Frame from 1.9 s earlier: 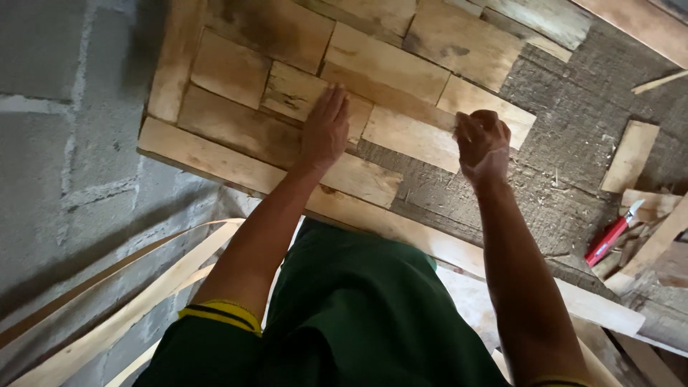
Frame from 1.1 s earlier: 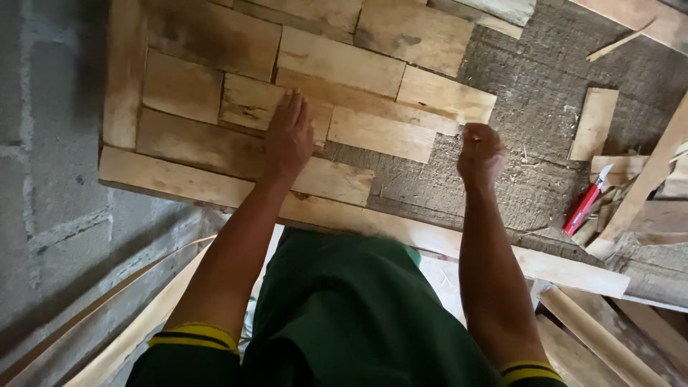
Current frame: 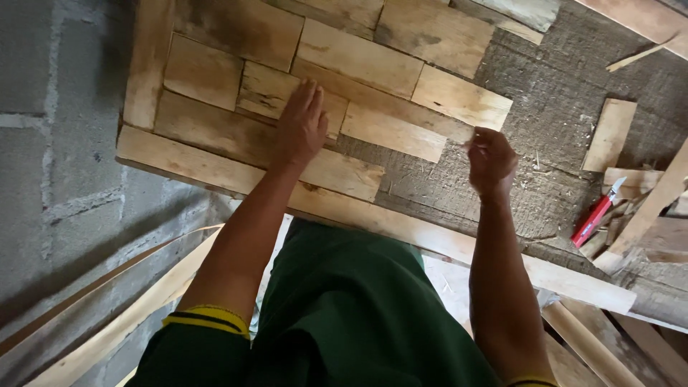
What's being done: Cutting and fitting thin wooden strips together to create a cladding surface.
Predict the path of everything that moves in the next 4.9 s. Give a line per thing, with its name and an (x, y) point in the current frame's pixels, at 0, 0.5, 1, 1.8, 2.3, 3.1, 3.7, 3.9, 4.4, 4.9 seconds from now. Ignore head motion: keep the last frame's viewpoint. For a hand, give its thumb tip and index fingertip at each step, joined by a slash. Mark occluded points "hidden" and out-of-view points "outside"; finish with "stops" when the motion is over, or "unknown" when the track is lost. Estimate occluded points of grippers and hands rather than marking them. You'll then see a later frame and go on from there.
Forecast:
narrow wooden strip: (384, 102) (395, 109) (490, 132) (517, 133) (524, 133) (518, 132) (519, 133) (518, 134) (519, 126) (524, 125)
red utility knife: (596, 216) (596, 216) (596, 216) (599, 210) (562, 107) (561, 80) (559, 80) (560, 82) (553, 86) (553, 89)
left hand: (326, 112)/(317, 85) (331, 111)/(322, 84) (498, 185)/(501, 168) (492, 174)/(486, 174) (483, 222)/(506, 171) (485, 202)/(504, 167) (496, 197)/(503, 170) (489, 198)/(501, 170) (489, 192)/(504, 168) (485, 200)/(508, 167)
right hand: (475, 141)/(475, 131) (486, 144)/(489, 138) (495, 217)/(493, 215) (575, 211)/(601, 202) (544, 118)/(559, 90) (535, 92)/(562, 65) (533, 103)/(558, 65) (533, 104)/(559, 67) (527, 110)/(553, 73) (528, 110)/(552, 77)

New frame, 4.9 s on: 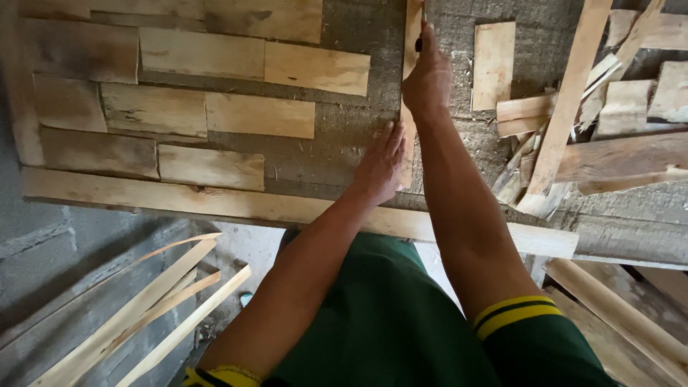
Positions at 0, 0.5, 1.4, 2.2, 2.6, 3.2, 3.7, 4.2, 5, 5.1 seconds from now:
red utility knife: (420, 40) (422, 48) (422, 73) (424, 101) (422, 110) (422, 132) (423, 145) (423, 154) (423, 173) (423, 179)
right hand: (423, 67)/(427, 25) (427, 72)/(430, 30) (428, 99)/(429, 59) (414, 122)/(431, 84) (420, 128)/(432, 96) (422, 151)/(429, 120) (424, 160)/(430, 128) (424, 170)/(429, 139) (428, 191)/(428, 161) (429, 195)/(427, 164)

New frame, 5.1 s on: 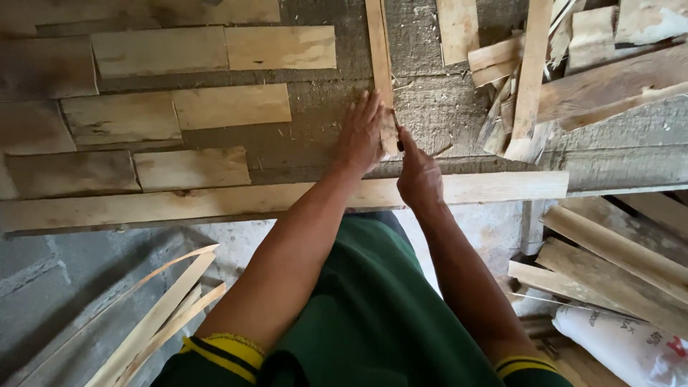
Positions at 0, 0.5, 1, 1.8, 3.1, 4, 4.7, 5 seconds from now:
narrow wooden strip: (381, 58) (382, 60) (380, 55) (377, 52) (370, 46) stops
red utility knife: (400, 141) (402, 154) (401, 165) (467, 114) (379, 37) (377, 47) (382, 61) (383, 70)
left hand: (382, 152)/(381, 102) (386, 145)/(381, 96) (384, 151)/(381, 97) (382, 136)/(379, 93) (367, 95)/(371, 62) (373, 115)/(375, 65) stops
right hand: (409, 158)/(402, 126) (410, 177)/(403, 145) (408, 181)/(405, 149) (456, 141)/(464, 100) (388, 66)/(385, 18) (385, 69)/(380, 26) (391, 83)/(389, 46) (391, 93)/(387, 51)

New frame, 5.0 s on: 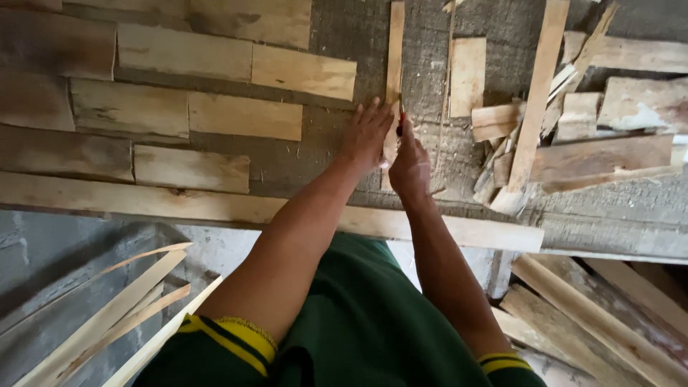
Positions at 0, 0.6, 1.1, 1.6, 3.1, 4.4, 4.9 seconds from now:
narrow wooden strip: (392, 94) (393, 93) (394, 97) (393, 95) (392, 97) (454, 94) (260, 131)
red utility knife: (401, 125) (400, 151) (412, 78) (408, 35) (459, 157) stops
left hand: (383, 161)/(392, 112) (387, 164)/(393, 109) (384, 165)/(392, 113) (385, 163)/(393, 109) (361, 160)/(371, 139) (307, 167)/(306, 151) (239, 117)/(252, 125)
right hand: (404, 144)/(408, 109) (404, 177)/(408, 140) (414, 103)/(420, 66) (408, 59)/(415, 22) (404, 153)/(425, 131) (435, 155)/(430, 164) (312, 170)/(311, 161)

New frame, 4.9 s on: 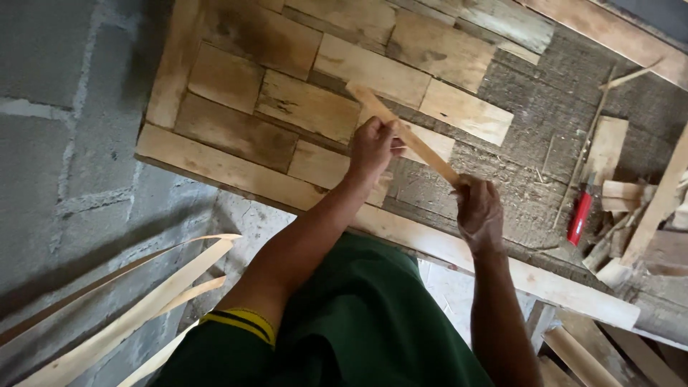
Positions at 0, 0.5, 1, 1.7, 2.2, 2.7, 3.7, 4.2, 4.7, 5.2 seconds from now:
narrow wooden strip: (411, 139) (419, 120) (396, 107) (397, 106) (394, 106) stops
left hand: (395, 120)/(397, 131) (371, 115)/(365, 115) (352, 121)/(338, 94) (351, 121)/(335, 93) (349, 122)/(335, 94) (349, 119)/(335, 93) (361, 122)/(343, 84) (348, 113)/(330, 80) (326, 98)/(301, 62) (324, 100)/(319, 72)
right hand: (459, 187)/(462, 179) (446, 141)/(445, 142) (425, 118)/(426, 108) (423, 122)/(424, 107) (423, 124)/(427, 114) (422, 124)/(425, 114) (418, 130)/(422, 113) (373, 133)/(381, 99) stops

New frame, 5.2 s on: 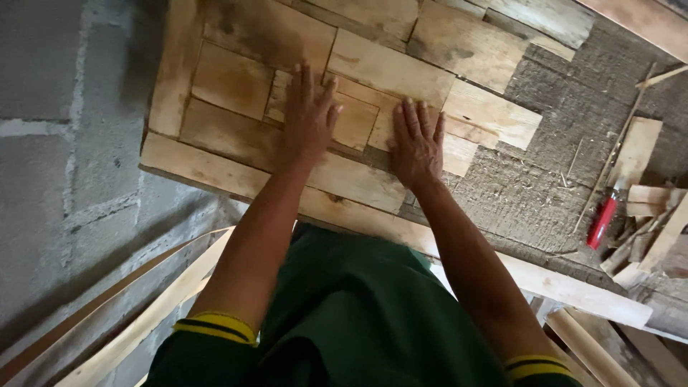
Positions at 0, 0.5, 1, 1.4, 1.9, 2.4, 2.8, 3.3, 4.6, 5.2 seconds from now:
left hand: (340, 103)/(335, 73) (337, 105)/(333, 75) (339, 105)/(334, 74) (340, 106)/(334, 75) (341, 105)/(334, 76) (341, 105)/(335, 73) (363, 118)/(340, 75) (353, 108)/(336, 73) (418, 150)/(431, 127) (417, 148)/(424, 126)
right hand: (389, 143)/(400, 105) (458, 147)/(501, 142) (456, 149)/(496, 140) (448, 156)/(477, 131) (400, 156)/(413, 122) (398, 157)/(407, 124) (398, 157)/(415, 120) (432, 153)/(455, 129) (541, 187)/(570, 191) (582, 213)/(604, 212)

